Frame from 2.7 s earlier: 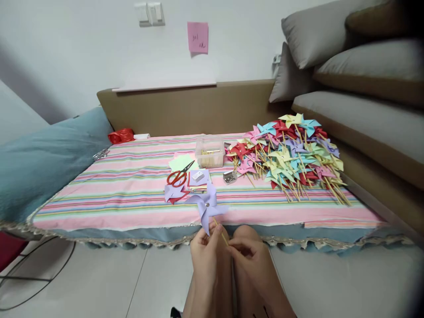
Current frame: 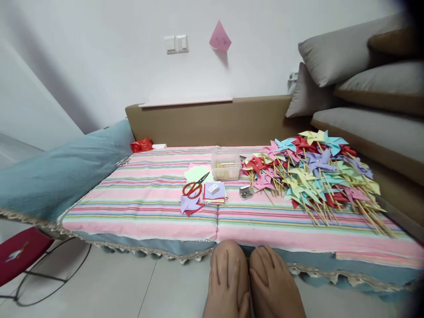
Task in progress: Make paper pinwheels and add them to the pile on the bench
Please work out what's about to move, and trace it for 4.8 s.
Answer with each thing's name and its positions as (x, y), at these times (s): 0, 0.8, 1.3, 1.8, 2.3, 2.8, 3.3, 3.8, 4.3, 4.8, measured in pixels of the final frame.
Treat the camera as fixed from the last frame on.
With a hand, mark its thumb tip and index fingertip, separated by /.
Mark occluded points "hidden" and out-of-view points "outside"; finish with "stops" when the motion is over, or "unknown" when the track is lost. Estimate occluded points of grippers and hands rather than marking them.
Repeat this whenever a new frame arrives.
purple paper square for folding a pinwheel: (215, 191) (215, 191) (216, 191) (222, 180) (245, 177) (255, 241) (265, 264) (261, 262) (262, 263) (265, 261)
small white box: (214, 188) (214, 189) (203, 185) (209, 189) (215, 186) (219, 190) stops
left hand: (239, 294)/(239, 259) (216, 191)/(212, 187) (203, 185)/(203, 187) (210, 190)/(207, 190) (220, 187)/(220, 188) (255, 239)/(243, 222) (266, 262)/(249, 243) (261, 261)/(243, 242) (264, 264)/(248, 245) (263, 256)/(252, 243)
right hand: (256, 268)/(255, 250) (220, 195)/(217, 192) (221, 196)/(219, 197) (230, 181)/(229, 184) (245, 185)/(247, 183) (285, 236)/(274, 241) (288, 258)/(295, 242) (298, 261)/(301, 245) (286, 278)/(283, 280) (274, 267)/(277, 266)

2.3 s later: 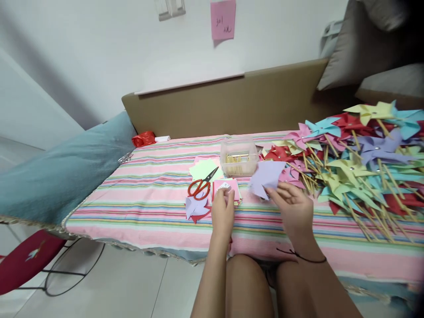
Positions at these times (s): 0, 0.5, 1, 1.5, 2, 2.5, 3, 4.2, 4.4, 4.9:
purple paper square for folding a pinwheel: (266, 178) (302, 302) outside outside outside outside outside outside outside outside
left hand: (232, 190)/(231, 190) (309, 313)/(274, 257) outside/(289, 301) outside/(278, 295) outside/(287, 303) outside/(293, 299) outside/(272, 288) outside/(286, 303) outside/(288, 310) outside
right hand: (268, 190)/(271, 186) outside outside/(374, 304) outside/(392, 314) outside outside outside outside/(305, 285) outside/(310, 280) outside/(309, 284)

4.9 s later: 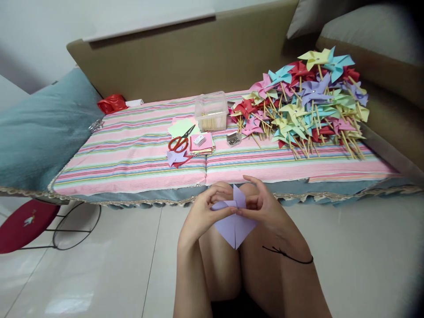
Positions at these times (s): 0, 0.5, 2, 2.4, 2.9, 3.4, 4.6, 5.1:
purple paper square for folding a pinwheel: (236, 217) (234, 216) (233, 197) (232, 197) (232, 197) (233, 198) (238, 193) (238, 192)
left hand: (239, 209)/(234, 197) (237, 207)/(232, 199) (233, 188)/(212, 175) (233, 189)/(211, 176) (233, 191)/(213, 175) (234, 192)/(216, 176) (220, 184)/(202, 174) (235, 191)/(217, 178)
right hand: (237, 209)/(242, 178) (236, 205)/(244, 175) (236, 193)/(251, 173) (235, 195)/(250, 174) (236, 194)/(249, 173) (237, 196)/(248, 175) (242, 190)/(256, 175) (241, 188)/(256, 174)

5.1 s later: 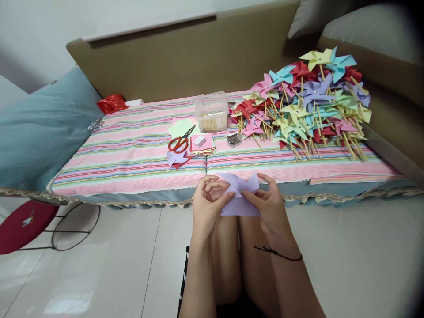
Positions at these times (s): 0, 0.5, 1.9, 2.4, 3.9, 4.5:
purple paper square for folding a pinwheel: (239, 194) (239, 196) (233, 198) (221, 187) (234, 183) (234, 183)
left hand: (236, 194)/(218, 179) (239, 195)/(220, 183) (232, 194)/(211, 184) (218, 184)/(201, 180) (234, 186)/(209, 182) (234, 186)/(209, 183)
right hand: (243, 190)/(257, 175) (242, 194)/(256, 176) (243, 195)/(251, 175) (232, 203)/(231, 201) (238, 188)/(241, 191) (239, 188)/(242, 191)

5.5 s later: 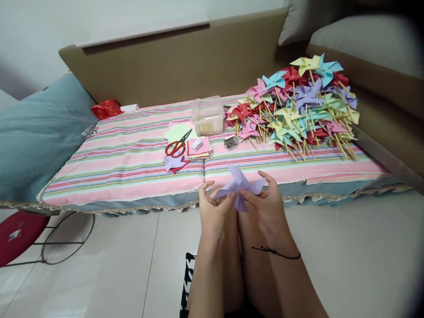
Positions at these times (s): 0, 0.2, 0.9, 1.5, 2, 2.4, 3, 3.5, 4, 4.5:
purple paper square for folding a pinwheel: (240, 187) (237, 193) (229, 193) (212, 177) (214, 177) (212, 178) stops
left hand: (234, 192)/(213, 183) (233, 198)/(215, 180) (226, 195)/(209, 179) (209, 174)/(194, 175) (210, 173)/(198, 175) (208, 175)/(196, 176) stops
right hand: (240, 189)/(258, 173) (239, 195)/(251, 172) (230, 193)/(237, 169) (236, 145)/(235, 148) (228, 144)/(227, 148) (228, 145)/(226, 148) (228, 145)/(227, 150) (226, 146)/(226, 150) (230, 144)/(227, 148) (243, 160)/(243, 164)

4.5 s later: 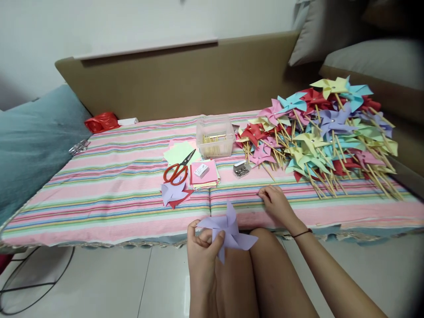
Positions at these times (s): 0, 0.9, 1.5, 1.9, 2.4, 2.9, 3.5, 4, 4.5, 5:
purple paper square for folding a pinwheel: (227, 231) (241, 247) (264, 289) (265, 290) (264, 286) (265, 284) (262, 283) (261, 281) (263, 286) (264, 288)
small metal pin: (258, 193) (268, 263) (281, 312) (279, 314) (278, 308) (280, 306) (278, 302) (272, 295) (272, 300) (275, 310)
left hand: (224, 228)/(205, 220) (240, 252)/(206, 241) (268, 302)/(218, 278) (273, 311)/(219, 285) (271, 305)/(220, 282) (273, 302)/(222, 279) (272, 301)/(222, 279) (270, 301)/(221, 283) (272, 306)/(224, 284) (267, 304)/(217, 281)
right hand: (262, 193)/(261, 198) (279, 262)/(277, 259) (295, 310)/outside (292, 313)/outside (285, 301)/(287, 316) (288, 299)/(289, 314) (285, 297)/(286, 310) (280, 294)/(279, 299) (279, 297)/(276, 303) (280, 303)/(280, 313)

